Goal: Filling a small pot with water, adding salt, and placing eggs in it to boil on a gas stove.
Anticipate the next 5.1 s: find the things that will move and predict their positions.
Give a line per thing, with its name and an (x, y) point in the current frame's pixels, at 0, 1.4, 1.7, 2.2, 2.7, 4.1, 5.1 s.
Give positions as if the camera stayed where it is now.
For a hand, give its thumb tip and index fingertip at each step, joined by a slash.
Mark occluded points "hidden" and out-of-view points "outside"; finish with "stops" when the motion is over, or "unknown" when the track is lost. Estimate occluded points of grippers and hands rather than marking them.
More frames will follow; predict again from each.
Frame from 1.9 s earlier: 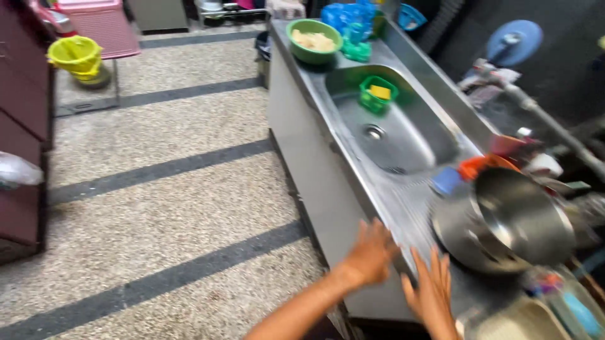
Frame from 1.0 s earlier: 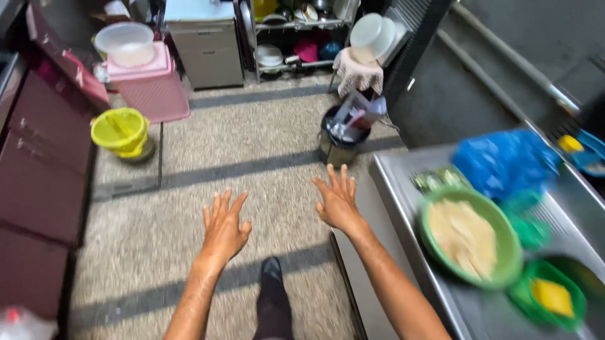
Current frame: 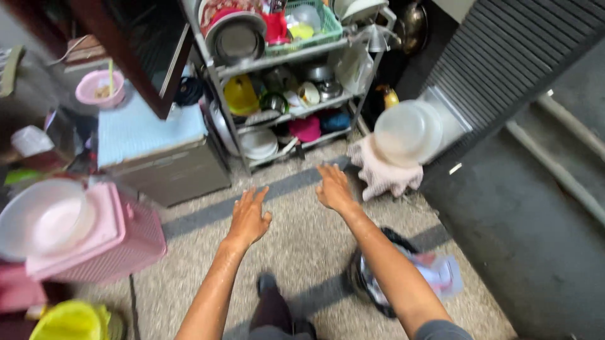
small steel saucepan: hidden hidden hidden (309, 108) (391, 163) hidden hidden
left hand: (268, 215)/(264, 187) (272, 107)/(277, 109) (270, 100)/(274, 101) (285, 101)/(285, 100) (355, 146)/(361, 145) unknown
right hand: (320, 190)/(320, 166) (285, 123)/(288, 128) (287, 121)/(289, 130) (319, 127)/(318, 135) (373, 186)/(368, 199) unknown

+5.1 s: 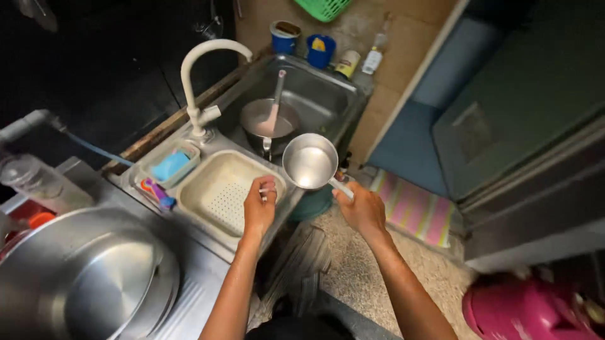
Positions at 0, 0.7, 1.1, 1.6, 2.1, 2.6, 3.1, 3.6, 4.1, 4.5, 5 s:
small steel saucepan: (310, 161) (261, 88) (255, 83) (254, 81) (257, 80) (255, 78) stops
white faucet lever: (210, 114) (210, 114) (210, 113) (209, 117) (210, 117) (217, 98) (209, 103) (208, 103) (205, 106) stops
left hand: (272, 190)/(272, 180) (209, 121)/(215, 128) (204, 118)/(214, 127) (208, 129)/(215, 131) (211, 130)/(215, 131) (215, 117)/(208, 108) (209, 113)/(204, 112) (207, 114)/(203, 111) (205, 115)/(203, 112) stops
right hand: (334, 192)/(346, 196) (286, 98)/(295, 102) (283, 89)/(289, 93) (281, 86)/(290, 91) (283, 84)/(292, 90) (281, 81)/(289, 85) stops

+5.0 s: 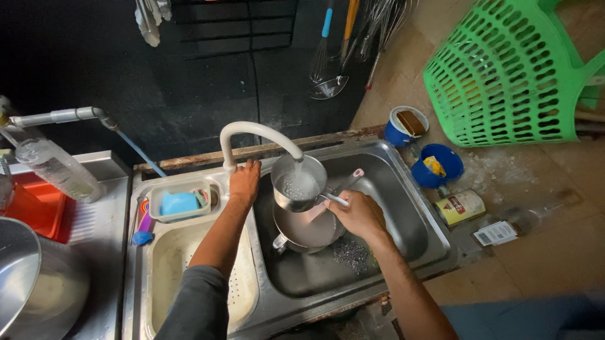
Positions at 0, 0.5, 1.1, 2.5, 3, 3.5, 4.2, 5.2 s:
small steel saucepan: (299, 181) (295, 183) (295, 184) (289, 203) outside hidden hidden hidden
left hand: (253, 176)/(256, 167) (254, 174)/(255, 168) (252, 173)/(254, 168) (247, 194)/(250, 174) outside unknown
right hand: (325, 203)/(340, 213) (324, 204)/(337, 214) (323, 204)/(335, 213) (324, 223)/(330, 221) outside outside unknown

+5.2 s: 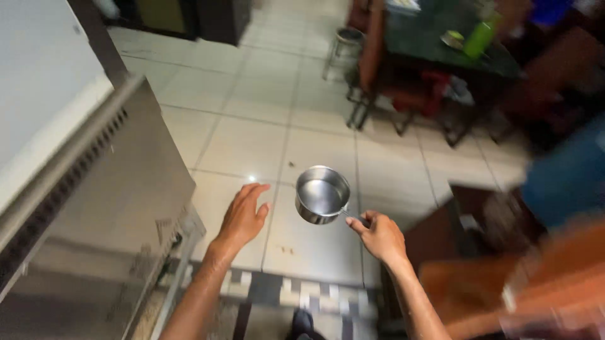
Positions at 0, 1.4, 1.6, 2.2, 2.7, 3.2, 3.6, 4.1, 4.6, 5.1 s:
small steel saucepan: (321, 195) outside outside outside outside outside outside outside outside outside
left hand: (267, 206)/(266, 186) outside outside outside outside outside outside outside outside outside
right hand: (348, 219)/(364, 224) outside outside outside outside outside outside outside outside outside

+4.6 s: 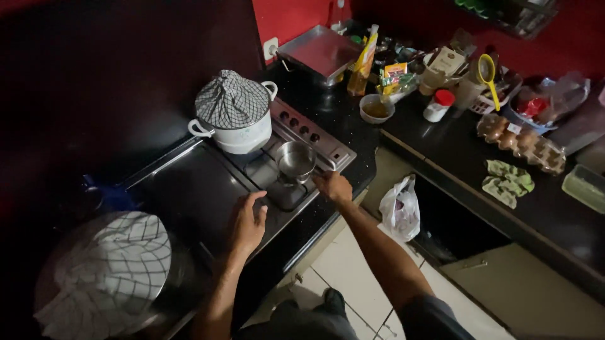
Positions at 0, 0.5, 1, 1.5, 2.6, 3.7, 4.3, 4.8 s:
small steel saucepan: (295, 161) (282, 158) (281, 158) (303, 130) (302, 145) (316, 145) (283, 161) (284, 162)
left hand: (266, 208)/(263, 193) (263, 206)/(261, 192) (266, 206)/(264, 193) (273, 206)/(271, 194) (272, 185)/(266, 177) (269, 180)/(262, 172) (250, 197)/(242, 182) (258, 196)/(252, 183)
right hand: (314, 178)/(322, 179) (301, 173)/(308, 175) (299, 174)/(307, 176) (324, 149)/(335, 156) (319, 165)/(328, 170) (334, 166)/(340, 168) (302, 176)/(308, 178) (300, 179)/(308, 185)

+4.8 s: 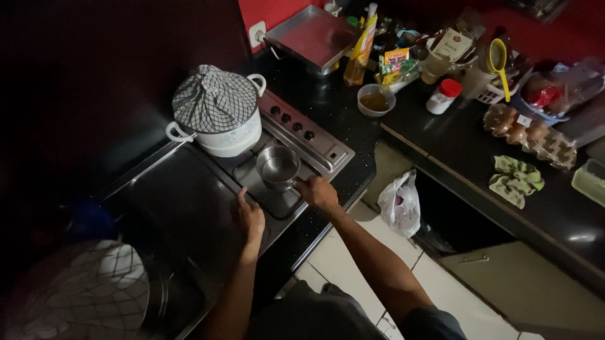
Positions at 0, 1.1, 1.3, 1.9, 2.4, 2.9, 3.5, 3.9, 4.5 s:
left hand: (251, 201)/(244, 187) (260, 198)/(251, 184) (278, 197)/(271, 179) (460, 283)/(472, 263) outside outside outside outside outside
right hand: (297, 184)/(305, 188) (300, 180)/(313, 178) (338, 177)/(350, 162) outside outside outside outside outside outside

